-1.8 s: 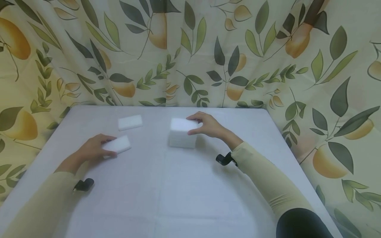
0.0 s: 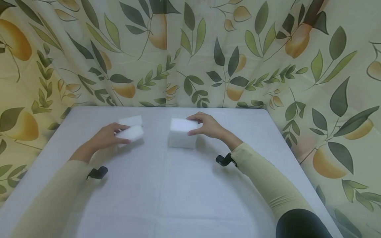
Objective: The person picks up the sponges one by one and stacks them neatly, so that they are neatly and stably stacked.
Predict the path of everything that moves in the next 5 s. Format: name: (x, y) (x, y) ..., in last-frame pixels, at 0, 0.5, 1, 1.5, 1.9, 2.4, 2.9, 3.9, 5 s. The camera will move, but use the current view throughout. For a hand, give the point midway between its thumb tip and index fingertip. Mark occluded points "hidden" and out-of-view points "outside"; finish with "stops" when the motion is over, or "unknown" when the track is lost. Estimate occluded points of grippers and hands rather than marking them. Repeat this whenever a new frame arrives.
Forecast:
white rectangular sponge: (130, 134) (138, 126) (146, 119) (156, 115) (163, 115) (170, 117) (176, 118) (184, 120) (186, 122)
left hand: (136, 134) (144, 127) (152, 120) (162, 116) (169, 116) (176, 117) (181, 118) (190, 121) (192, 123)

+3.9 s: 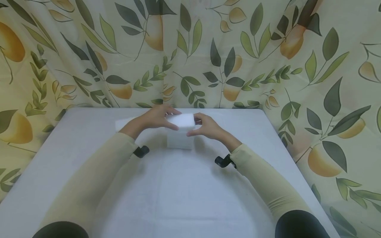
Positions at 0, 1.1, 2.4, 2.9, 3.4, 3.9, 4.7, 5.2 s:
white rectangular sponge: (122, 124) (122, 124) (122, 124) (122, 124) (122, 124) (129, 120) stops
left hand: (187, 122) (189, 124) (178, 118) (154, 117) (140, 121) (136, 122) (135, 123) (133, 124)

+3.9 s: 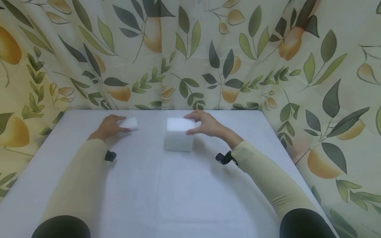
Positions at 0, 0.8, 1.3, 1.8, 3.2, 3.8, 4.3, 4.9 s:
white rectangular sponge: (127, 124) (127, 124) (127, 125) (128, 126) (134, 122) (138, 119) (145, 117) (151, 115)
left hand: (135, 124) (133, 125) (132, 126) (133, 127) (140, 122) (145, 119) (152, 118) (157, 116)

